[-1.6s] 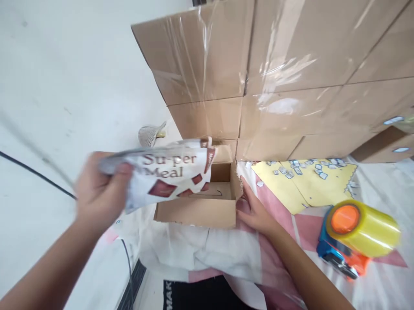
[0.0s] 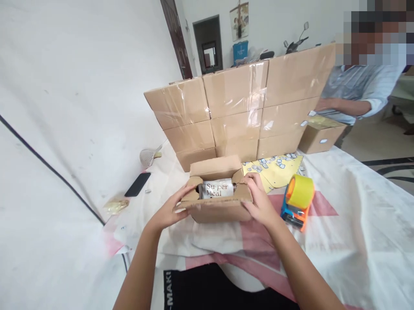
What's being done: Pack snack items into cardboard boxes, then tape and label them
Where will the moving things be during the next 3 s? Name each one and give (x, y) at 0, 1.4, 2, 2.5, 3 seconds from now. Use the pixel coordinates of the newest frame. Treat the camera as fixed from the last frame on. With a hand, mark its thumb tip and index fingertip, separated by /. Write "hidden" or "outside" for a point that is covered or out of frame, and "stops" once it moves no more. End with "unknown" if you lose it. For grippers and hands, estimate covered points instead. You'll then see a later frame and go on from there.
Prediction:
left hand: (192, 207)/(195, 188) (227, 204)/(228, 192) (226, 204)/(226, 192) (225, 207)/(228, 200) (293, 231)/(284, 215)
right hand: (239, 197)/(237, 184) (270, 181)/(266, 169) (299, 192)/(296, 192) (296, 193)/(295, 188) (300, 200)/(292, 196)

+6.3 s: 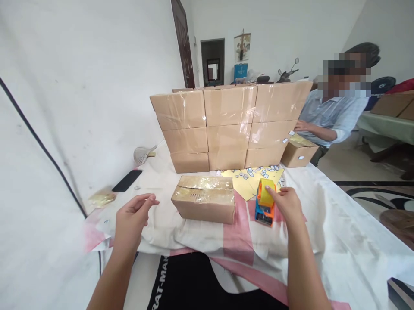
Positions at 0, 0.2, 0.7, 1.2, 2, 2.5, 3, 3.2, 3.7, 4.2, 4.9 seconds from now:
strip of clear tape: (154, 194) (202, 212) (190, 203) (181, 193) (193, 185) (195, 185) (195, 190) hidden hidden hidden hidden
left hand: (156, 196)/(152, 197) (181, 211)/(179, 208) (186, 211)/(178, 197) (175, 225)/(174, 208) (192, 216)/(193, 196) (194, 215)/(192, 197) (189, 210)/(189, 196) (189, 200)/(191, 190) (193, 205)/(191, 195) stops
right hand: (264, 185)/(273, 189) (230, 203)/(234, 193) (190, 190)/(191, 197) (178, 169)/(182, 174) (196, 177)/(197, 179) (196, 178)/(200, 168) (196, 174)/(199, 180) (195, 176)/(195, 172) (193, 178)/(193, 179) (192, 178)/(194, 179) (190, 184)/(192, 178)

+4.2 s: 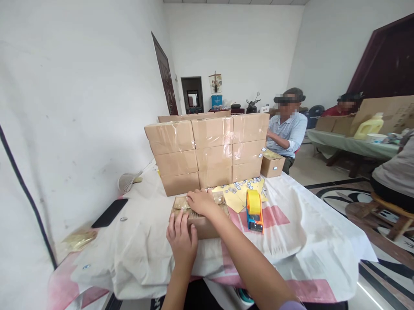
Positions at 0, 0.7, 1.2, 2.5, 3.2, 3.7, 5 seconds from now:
right hand: (187, 198)/(187, 198) (184, 203)/(186, 198) (185, 203)/(186, 198) (184, 203)/(186, 198) (260, 171)/(256, 168) (244, 190)/(243, 183) (250, 179)/(249, 176)

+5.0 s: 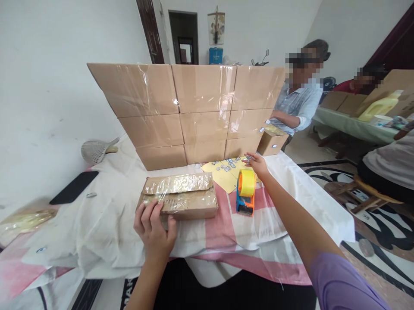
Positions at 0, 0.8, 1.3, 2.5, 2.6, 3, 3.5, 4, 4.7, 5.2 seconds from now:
small blue-edged label sticker: hidden hidden hidden hidden hidden hidden hidden (263, 146) (213, 198) (216, 208)
left hand: (170, 214)/(162, 202) (171, 214)/(162, 201) (171, 215)/(162, 201) (170, 216)/(160, 203) (170, 216)/(160, 202) (170, 215)/(161, 202) (170, 216)/(161, 202) (169, 214)/(161, 201) (160, 213)/(149, 197) (167, 216)/(158, 202)
right hand: (246, 157)/(245, 153) (249, 159)/(247, 155) (246, 162)/(243, 161) (233, 169)/(230, 164) (232, 169)/(230, 164) (234, 168)/(230, 165) (230, 162)/(229, 162) (258, 149)/(261, 149) (214, 197)/(214, 198) (216, 208)/(215, 201)

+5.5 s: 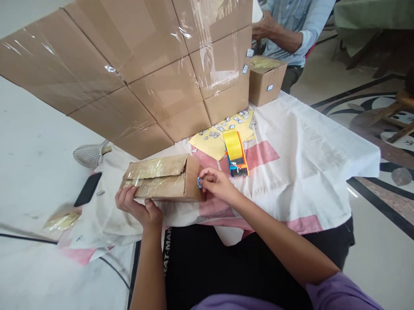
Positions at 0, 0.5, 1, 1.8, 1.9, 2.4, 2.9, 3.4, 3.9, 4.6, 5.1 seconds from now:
small blue-edged label sticker: (200, 183) (199, 184) (203, 179) (198, 173) (197, 171) (198, 173) (198, 175) (196, 168) hidden hidden hidden
small white label sticker: hidden hidden hidden hidden hidden (196, 171) (195, 166) (193, 159) (196, 155) (205, 148) (194, 172)
left hand: (149, 197)/(138, 186) (149, 197)/(139, 185) (148, 197)/(139, 185) (150, 195)/(139, 183) (151, 196)/(140, 182) (152, 196)/(140, 182) (152, 196)/(141, 181) (152, 194)/(139, 182) (153, 194)/(139, 182) (152, 195)/(139, 183) (126, 183)/(135, 175)
right hand: (196, 182)/(200, 178) (199, 184)/(204, 181) (201, 177)/(209, 175) (200, 173)/(203, 176) (200, 174)/(200, 175) (200, 176)/(196, 174) (198, 176)/(195, 167) (197, 172)/(193, 161) (197, 170)/(198, 159) (198, 167)/(205, 151) (195, 170)/(198, 171)

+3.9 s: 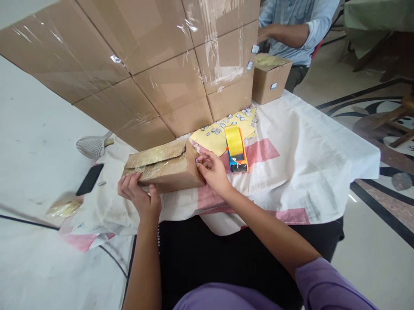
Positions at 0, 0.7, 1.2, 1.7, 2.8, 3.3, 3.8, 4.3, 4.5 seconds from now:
small oblong cardboard box: (164, 167) (163, 167) (161, 169) (274, 84) (312, 110) (311, 111) (311, 109) (307, 100) (302, 99)
small white label sticker: (197, 149) (207, 143) (195, 165) (367, 101) (353, 123) (349, 124) (351, 125) (324, 125) hidden
left hand: (154, 185)/(141, 172) (153, 186)/(140, 173) (128, 173)/(137, 166) (214, 70)/(215, 57) (271, 102)/(268, 98) (277, 91)/(282, 93) (276, 98)/(274, 95) (194, 165)/(195, 171) (206, 182)/(206, 184)
right hand: (198, 164)/(199, 153) (199, 161)/(206, 146) (196, 163)/(199, 164) (344, 102)/(342, 107) (347, 119)/(346, 128) (344, 122)/(343, 129) (344, 122)/(342, 127) (315, 118)/(318, 119) (301, 111)/(301, 115)

